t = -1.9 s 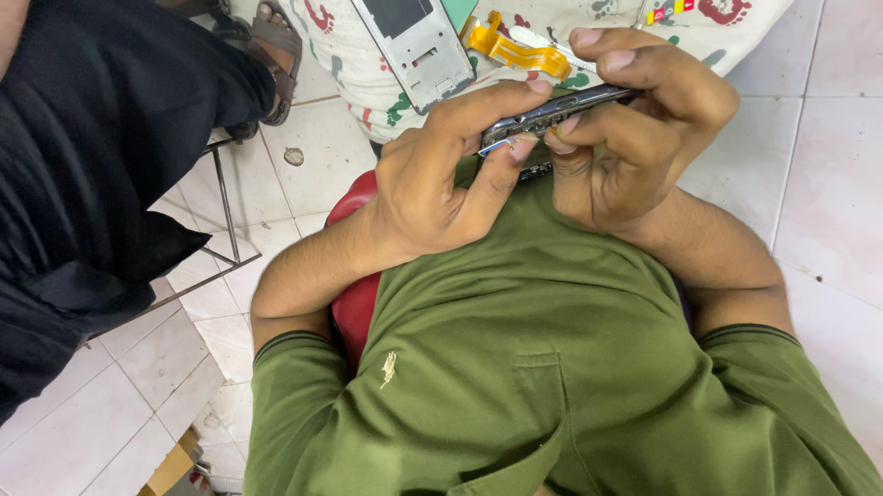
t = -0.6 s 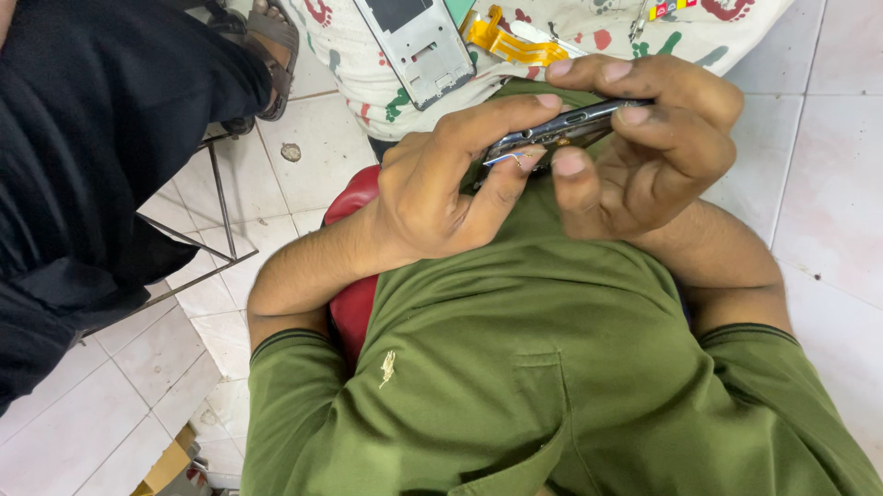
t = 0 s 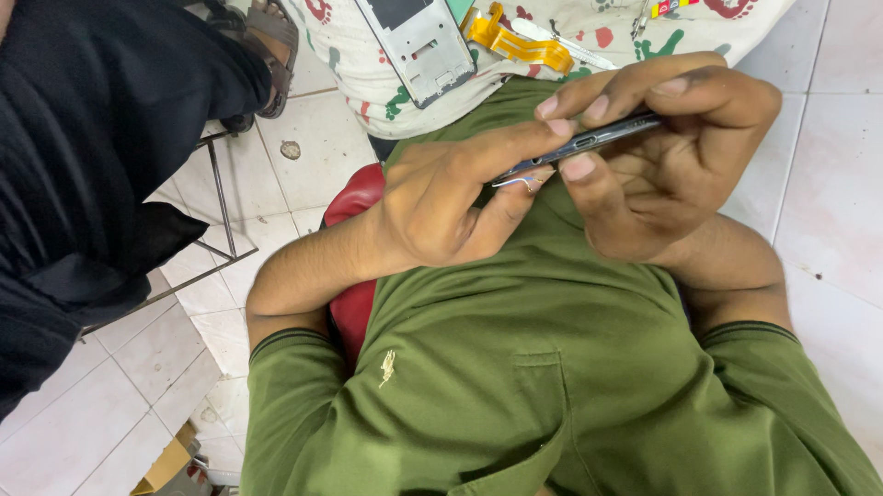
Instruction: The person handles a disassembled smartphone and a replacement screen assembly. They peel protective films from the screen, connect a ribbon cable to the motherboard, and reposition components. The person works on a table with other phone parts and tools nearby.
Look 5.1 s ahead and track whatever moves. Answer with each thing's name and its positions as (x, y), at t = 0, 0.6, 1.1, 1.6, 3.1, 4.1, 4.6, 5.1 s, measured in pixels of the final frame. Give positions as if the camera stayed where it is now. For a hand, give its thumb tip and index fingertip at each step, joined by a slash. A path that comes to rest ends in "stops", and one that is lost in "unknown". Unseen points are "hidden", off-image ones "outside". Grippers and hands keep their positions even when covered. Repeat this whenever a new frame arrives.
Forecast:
disassembled smartphone with exposed battery and motherboard: (575, 147) (573, 147) (550, 91) (565, 60) (551, 87) (549, 85) (537, 89) (533, 92)
left hand: (541, 166)/(535, 128) (539, 162)/(540, 120) (505, 108)/outside (540, 75)/outside (529, 47)/outside (534, 43)/(512, 26) (502, 18)/(492, 57) (498, 20)/(492, 53)
right hand: (575, 146)/(654, 98) (578, 142)/(644, 88) (572, 71)/(589, 21) (607, 38)/(601, 13) (615, 44)/(613, 33) (612, 36)/(619, 25) (600, 50)/(610, 38) (574, 35)/(589, 25)

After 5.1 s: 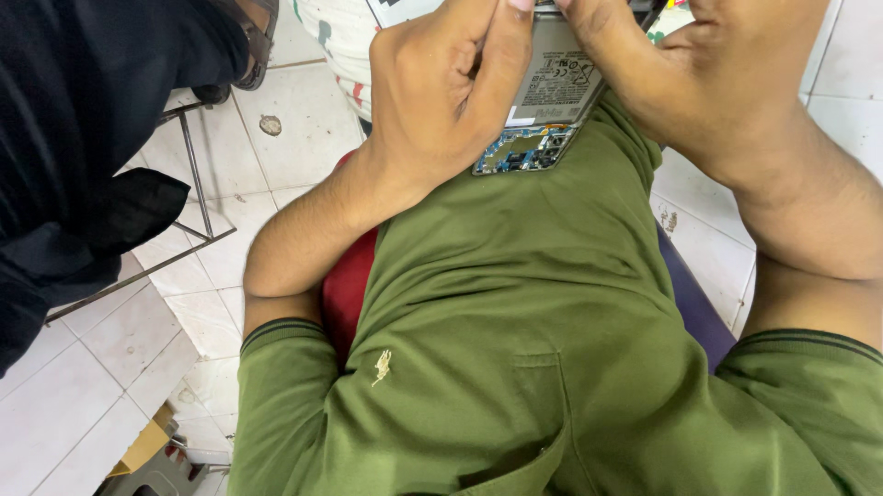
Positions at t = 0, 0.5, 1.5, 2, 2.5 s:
disassembled smartphone with exposed battery and motherboard: (549, 80) (551, 77) (561, 74) (561, 67) (554, 67)
left hand: outside/(509, 35) outside/(523, 19) (535, 24)/(528, 5) (517, 51)/outside (511, 32)/outside
right hand: (594, 20)/(611, 11) (607, 19)/(629, 12) (611, 45)/(635, 14) (612, 26)/(622, 2) (577, 24)/outside

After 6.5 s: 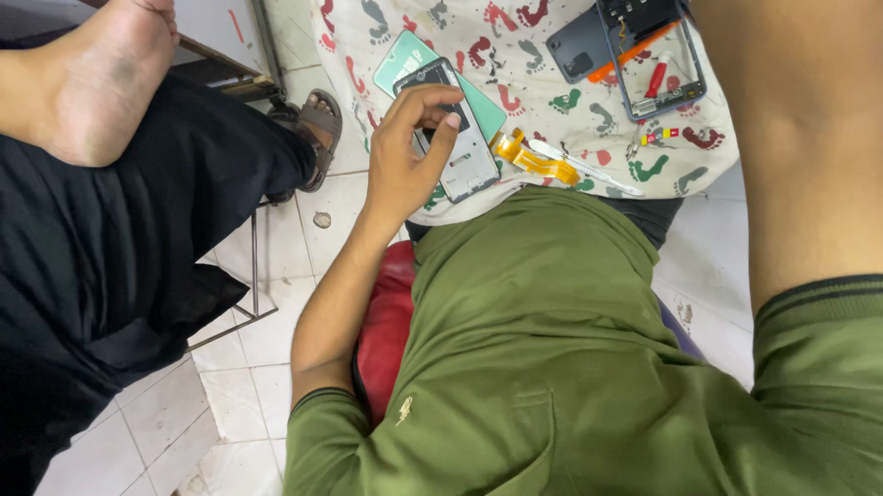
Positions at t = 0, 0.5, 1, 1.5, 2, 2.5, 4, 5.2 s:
replacement screen assembly with ribbon cable: hidden hidden hidden (573, 241) (583, 248) (583, 253) (589, 265) (590, 262)
blue protective film: hidden hidden hidden (571, 195) (584, 203) (595, 206) (588, 222) (591, 217)
left hand: (452, 119)/(455, 96) (452, 127)/(457, 106) (438, 129)/(429, 88) (528, 222)/(552, 158) (535, 232)/(568, 157) (572, 195)/(561, 138) (584, 188)/(595, 186) (576, 186)/(591, 191)

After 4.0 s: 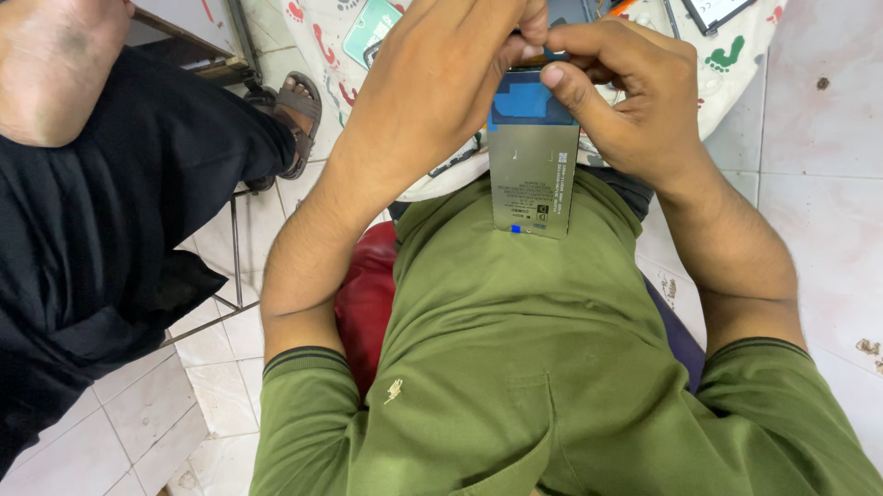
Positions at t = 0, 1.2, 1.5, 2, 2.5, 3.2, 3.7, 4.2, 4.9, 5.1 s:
replacement screen assembly with ribbon cable: (533, 152) (537, 156) (537, 156) (541, 149) (549, 142) (537, 141) (532, 148) (530, 147) (530, 144) (542, 134)
blue protective film: (528, 102) (534, 104) (535, 102) (548, 95) (554, 84) (543, 71) (540, 70) (537, 68) (543, 65) (544, 56)
left hand: (515, 48)/(519, 31) (511, 60)/(522, 51) (512, 68)/(520, 57) (490, 91)/(496, 85) (408, 56)/outside (527, 177)/(528, 87) (533, 186)/(525, 110) (531, 187)/(526, 91) (530, 175)/(528, 83) (527, 162)/(524, 87)
right hand: (554, 72)/(553, 46) (563, 76)/(569, 35) (561, 73)/(568, 35) (569, 66)/(578, 11) (584, 63)/(596, 15) (533, 116)/(536, 86) (519, 111)/(527, 96) (525, 107)/(525, 91) (529, 109)/(536, 100) (556, 86)/(565, 79)

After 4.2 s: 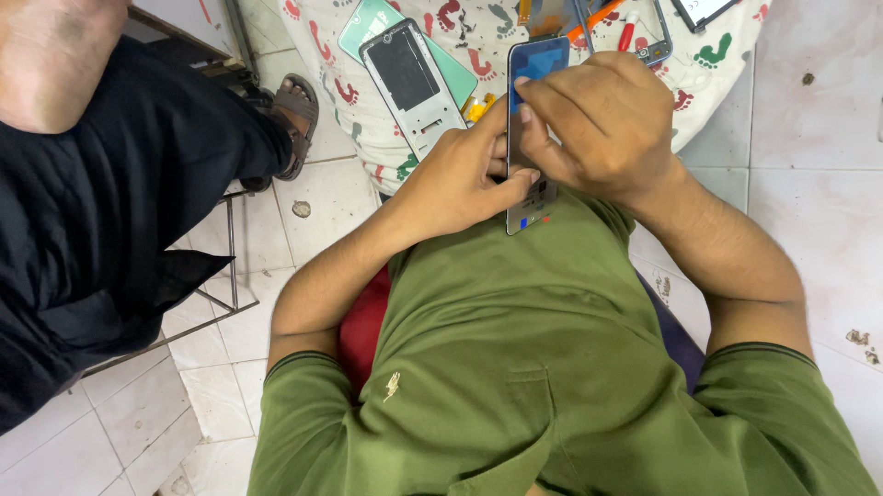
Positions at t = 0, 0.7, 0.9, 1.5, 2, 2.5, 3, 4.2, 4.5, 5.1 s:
replacement screen assembly with ribbon cable: (528, 141) (528, 138) (540, 129) (498, 56) (522, 99) (550, 133) (562, 153) (538, 131) (527, 142) (507, 131)
blue protective film: (535, 63) (542, 62) (545, 55) (684, 73) (617, 171) stops
left hand: (530, 181)/(524, 87) (529, 170)/(526, 79) (526, 158)/(522, 84) (479, 100)/(475, 27) (457, 116)/(499, 75) (483, 141)/(523, 102) (485, 175)/(533, 128) (501, 184)/(501, 126) (486, 157)/(497, 115) (465, 89)/(484, 88)
right hand: (524, 100)/(524, 84) (527, 103)/(535, 93) (554, 81)/(563, 73) (782, 0)/outside (623, 131)/(568, 100) (558, 174)/(561, 176) (550, 183)/(559, 172) (537, 157)/(590, 110) (529, 138)/(558, 105) (547, 106)/(534, 82)

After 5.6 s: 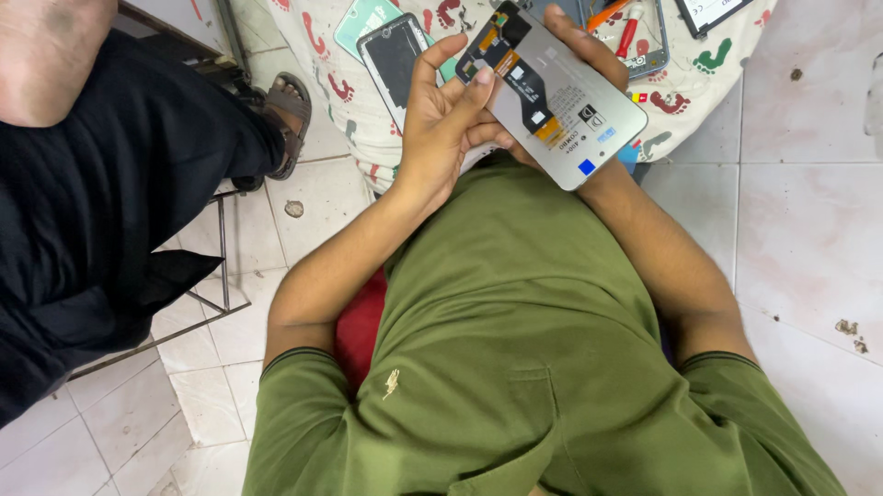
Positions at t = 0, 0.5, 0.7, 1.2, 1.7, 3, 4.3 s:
replacement screen assembly with ribbon cable: (552, 96) (564, 104) (561, 111) (552, 111) (609, 74) (593, 57) (505, 117)
silver and black phone midframe: (403, 74) (403, 74) (403, 74) (403, 74) (420, 86) (414, 101) (415, 95)
left hand: (482, 78)/(468, 42) (498, 96)/(482, 42) (500, 96)/(490, 48) (498, 99)/(494, 75) (422, 62)/(377, 12) (366, 58)/(407, 32) (355, 78)/outside
right hand: (487, 140)/(574, 16) (495, 139)/(594, 47) (488, 136)/(585, 68) (495, 120)/(574, 77) (546, 119)/(608, 37) (573, 95)/(567, 28) (500, 175)/(515, 70)

